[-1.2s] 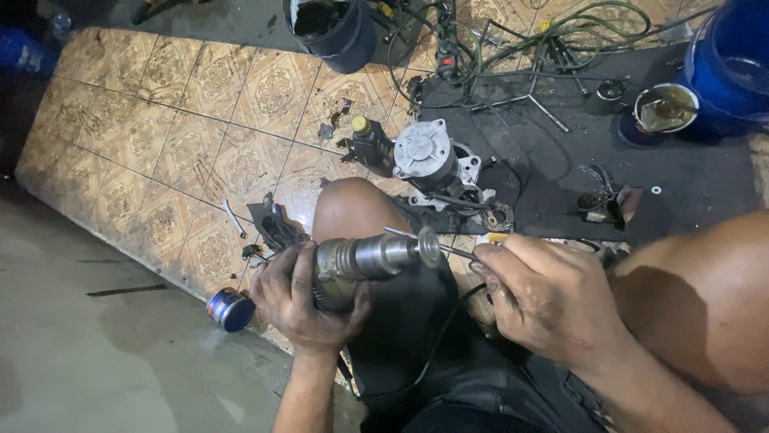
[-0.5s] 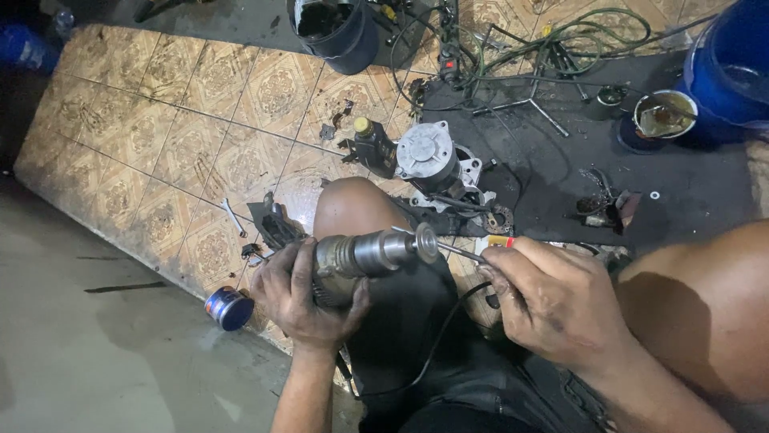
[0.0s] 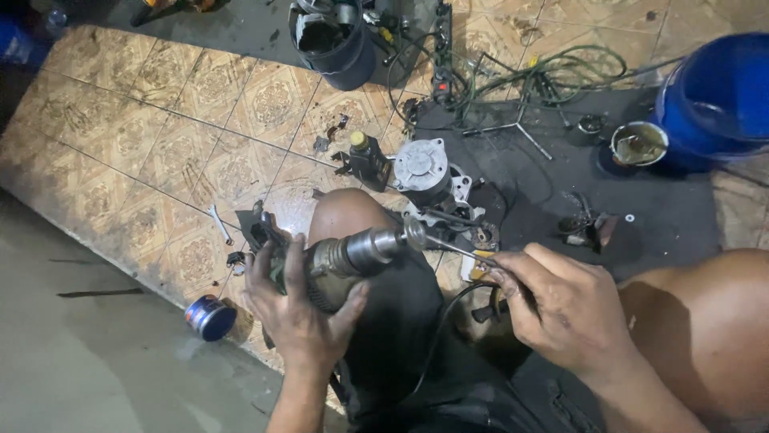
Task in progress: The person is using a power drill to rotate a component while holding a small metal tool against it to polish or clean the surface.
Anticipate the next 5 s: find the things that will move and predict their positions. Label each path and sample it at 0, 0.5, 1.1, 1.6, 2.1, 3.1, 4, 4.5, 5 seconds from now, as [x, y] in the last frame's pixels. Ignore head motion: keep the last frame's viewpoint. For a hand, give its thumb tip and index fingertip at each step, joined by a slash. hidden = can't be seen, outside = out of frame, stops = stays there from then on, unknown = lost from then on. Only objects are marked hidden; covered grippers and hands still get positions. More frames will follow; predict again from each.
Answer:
power drill with metal disc part in its chuck: [333, 267] [361, 269] [357, 273] stops
thin metal file: [464, 253] [490, 247] [484, 257] [485, 258] [483, 263] [481, 260] [485, 237] [479, 256] [478, 254]
left hand: [368, 282]/[303, 238] [387, 315]/[340, 244] [383, 305]/[329, 255] [381, 302]/[328, 251] [379, 300]/[328, 251] [384, 298]/[330, 250] [381, 300]/[329, 253] [380, 294]/[328, 249] [381, 293]/[331, 250]
right hand: [508, 282]/[499, 257] [522, 273]/[519, 251] [521, 280]/[510, 255] [521, 283]/[515, 263] [520, 286]/[512, 266] [515, 282]/[508, 261] [534, 268]/[526, 243] [519, 280]/[505, 255] [515, 280]/[506, 254]

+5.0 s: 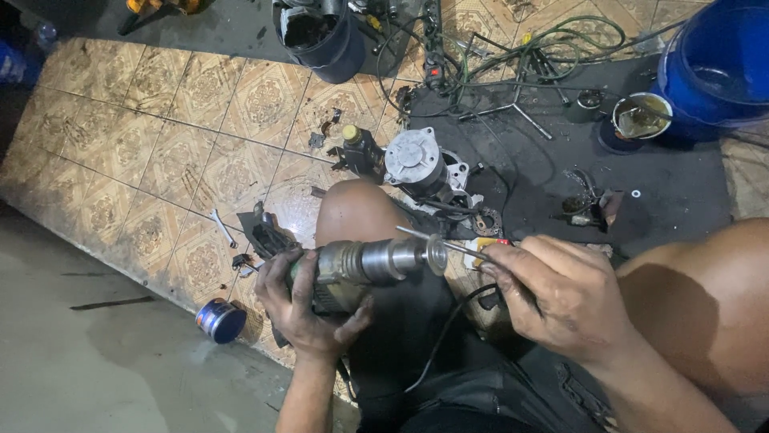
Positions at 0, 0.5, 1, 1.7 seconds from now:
left hand: [371, 293]/[318, 252] [374, 307]/[290, 257] [377, 314]/[318, 250] [371, 281]/[325, 240]
right hand: [503, 275]/[493, 249] [504, 264]/[501, 244] [520, 263]/[505, 239] [508, 269]/[493, 244]

